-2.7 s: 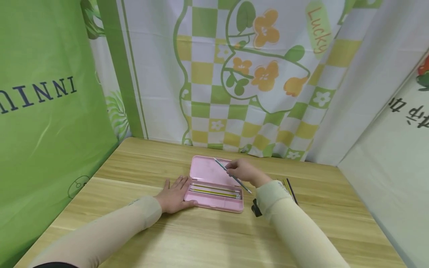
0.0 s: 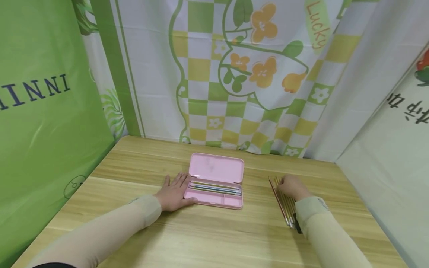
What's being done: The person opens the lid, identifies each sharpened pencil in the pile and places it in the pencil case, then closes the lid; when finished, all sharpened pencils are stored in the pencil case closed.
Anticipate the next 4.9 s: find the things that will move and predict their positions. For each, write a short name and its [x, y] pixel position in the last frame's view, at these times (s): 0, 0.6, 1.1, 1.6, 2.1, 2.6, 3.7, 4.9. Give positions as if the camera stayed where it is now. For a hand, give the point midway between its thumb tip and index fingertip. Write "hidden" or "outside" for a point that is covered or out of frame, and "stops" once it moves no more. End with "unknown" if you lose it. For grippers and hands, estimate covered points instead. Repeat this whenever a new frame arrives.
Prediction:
red pencil: [279, 201] [281, 202] [279, 201] [274, 184] [255, 174] [237, 174] [212, 184] [215, 187]
right hand: [281, 188] [279, 190] [278, 186] [271, 172] [252, 165] [232, 166] [210, 183] [249, 177]

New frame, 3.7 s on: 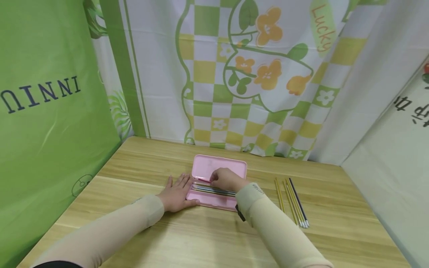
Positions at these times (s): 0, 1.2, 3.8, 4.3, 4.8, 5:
yellow pencil: [293, 203] hidden hidden hidden [258, 180] [251, 179]
right hand: [214, 184] [253, 179] unknown

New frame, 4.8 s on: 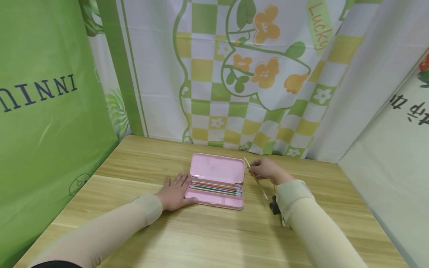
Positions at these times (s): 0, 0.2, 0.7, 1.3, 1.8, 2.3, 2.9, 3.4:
yellow pencil: [256, 179] [249, 177] [232, 177] [222, 182] [217, 188] [217, 188] [217, 188] hidden
pink pencil case with hinged lid: [217, 180] [217, 180] [217, 180] [217, 180] [217, 180] [217, 180] [216, 181] [214, 190]
right hand: [251, 168] [243, 167] [224, 168] [213, 180] [220, 178] unknown

